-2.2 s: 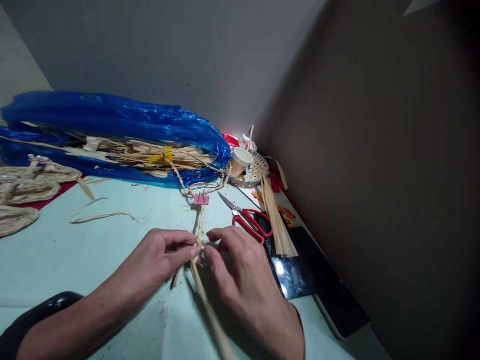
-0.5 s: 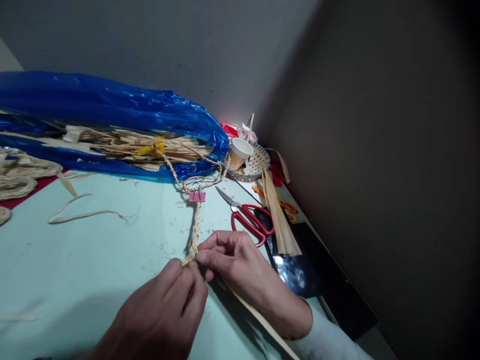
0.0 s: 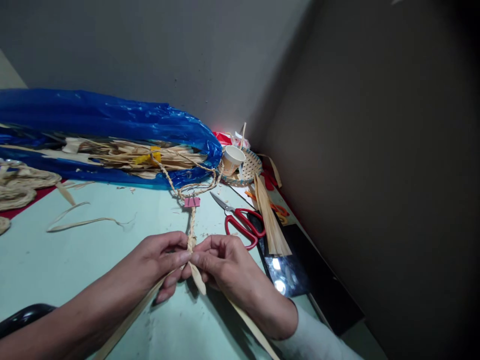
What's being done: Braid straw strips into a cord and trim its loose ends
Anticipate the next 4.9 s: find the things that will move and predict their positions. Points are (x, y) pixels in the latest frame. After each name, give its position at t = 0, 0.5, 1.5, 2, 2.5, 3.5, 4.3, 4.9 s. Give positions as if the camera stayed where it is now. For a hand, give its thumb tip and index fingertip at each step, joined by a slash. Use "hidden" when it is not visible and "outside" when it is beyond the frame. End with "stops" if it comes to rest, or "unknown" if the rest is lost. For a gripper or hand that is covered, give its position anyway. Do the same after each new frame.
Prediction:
braided straw cord: (192, 232) (191, 234) (189, 232) (188, 230) (185, 265) (191, 279) (189, 234) (183, 254)
wide dried husk leaf: (270, 220) (270, 220) (264, 204) (236, 279) (222, 284) (217, 291) (448, 197) (290, 232)
narrow husk strip: hidden hidden hidden hidden hidden hidden (205, 302) (200, 317)
right hand: (179, 259)/(192, 265) (191, 260)/(191, 270) (270, 210)/(268, 207) (236, 239)/(219, 230) (203, 266)/(210, 252) (193, 265)/(198, 253) (444, 169)/(402, 158) (180, 227)/(176, 236)

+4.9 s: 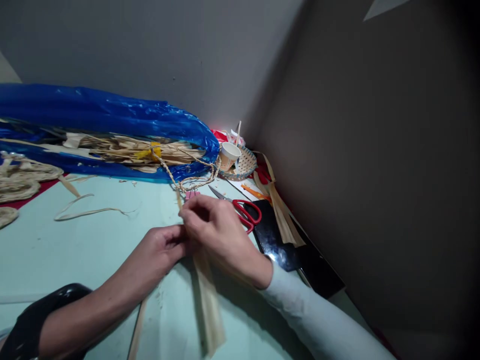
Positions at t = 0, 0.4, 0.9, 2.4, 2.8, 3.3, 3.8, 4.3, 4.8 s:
braided straw cord: (187, 235) (191, 220) (194, 218) (191, 221) stops
narrow husk strip: (205, 285) (223, 274) (221, 295) hidden hidden hidden hidden hidden hidden
left hand: (207, 242)/(201, 247) (197, 228)/(194, 218) (200, 233)/(193, 239) (202, 240)/(191, 248) (197, 241)/(191, 251) (197, 239)/(190, 246) (197, 237)/(187, 248) (198, 240)/(188, 251) (192, 244)/(187, 258)
right hand: (184, 210)/(181, 219) (204, 241)/(208, 244) (200, 250)/(203, 257) (202, 244)/(206, 261) (198, 273)/(185, 277) (195, 276)/(182, 268) (192, 280)/(179, 277) (190, 248)/(192, 261) (199, 243)/(191, 261)

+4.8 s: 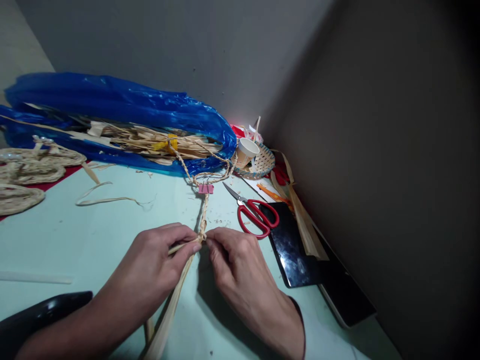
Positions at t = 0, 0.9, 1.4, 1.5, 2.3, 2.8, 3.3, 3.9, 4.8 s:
left hand: (205, 243)/(199, 258) (195, 244)/(190, 264) (191, 260)/(198, 267) (190, 267)/(201, 265) (215, 239)/(207, 249) (211, 247)/(205, 257) (211, 243)/(208, 254) (211, 243)/(206, 251) (190, 279)/(202, 291)
right hand: (212, 243)/(204, 261) (203, 242)/(206, 258) (201, 240)/(203, 268) (200, 241)/(200, 264) (209, 242)/(195, 260) (212, 263)/(204, 268) (191, 287)/(189, 270) (194, 247)/(194, 270) (200, 249)/(210, 282)

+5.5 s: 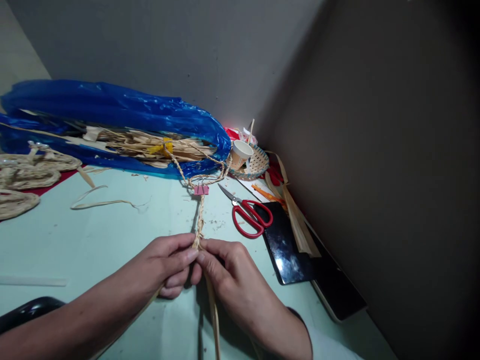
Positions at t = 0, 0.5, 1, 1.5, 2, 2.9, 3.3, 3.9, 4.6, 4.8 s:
left hand: (209, 244)/(205, 261) (204, 251)/(196, 269) (201, 253)/(187, 272) (201, 253)/(193, 270) (201, 256)/(196, 274) (174, 278)/(190, 283) (193, 283)/(197, 293) (200, 256)/(186, 272) (197, 260)/(194, 268) (195, 260)/(191, 273)
right hand: (196, 253)/(194, 282) (219, 270)/(212, 282) (223, 280)/(206, 278) (197, 320)/(184, 277) (194, 247)/(203, 272) (196, 259)/(205, 281) (190, 251)/(185, 276) (197, 258)/(199, 266) (180, 299)/(182, 303) (194, 252)/(194, 268)

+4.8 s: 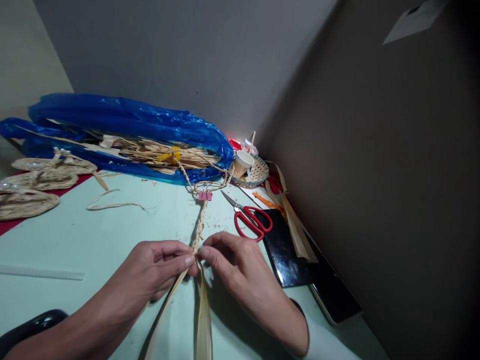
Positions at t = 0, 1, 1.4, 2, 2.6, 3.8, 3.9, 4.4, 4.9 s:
left hand: (201, 259)/(196, 271) (202, 260)/(192, 278) (197, 263)/(191, 281) (190, 291)/(202, 299) (198, 260)/(187, 281) (197, 264)/(194, 284) (195, 265)/(192, 289) (192, 270)/(191, 286) (187, 277)/(189, 287)
right hand: (201, 250)/(200, 266) (205, 259)/(197, 268) (195, 262)/(201, 269) (194, 259)/(199, 268) (201, 264)/(199, 281) (196, 259)/(192, 261) (197, 259)/(189, 274) (196, 258)/(197, 272) (197, 259)/(199, 271)

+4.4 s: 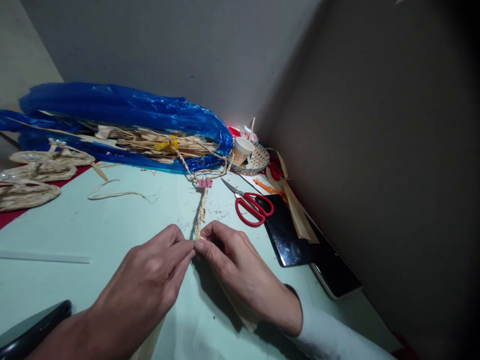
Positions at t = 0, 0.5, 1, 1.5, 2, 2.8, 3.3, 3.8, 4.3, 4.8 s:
left hand: (195, 251)/(195, 267) (190, 257)/(193, 267) (198, 239)/(194, 252) (203, 248)/(187, 263) (201, 248)/(194, 267) (203, 247)/(196, 261) (196, 255)/(191, 271) (189, 271)/(201, 275) (196, 243)/(191, 263) (206, 245)/(190, 270)
right hand: (199, 240)/(200, 253) (199, 241)/(201, 252) (189, 247)/(201, 248) (201, 253)/(205, 269) (195, 281)/(186, 286) (188, 253)/(193, 265) (195, 247)/(207, 275) (199, 251)/(203, 278) (196, 248)/(190, 281) (205, 262)/(205, 295)

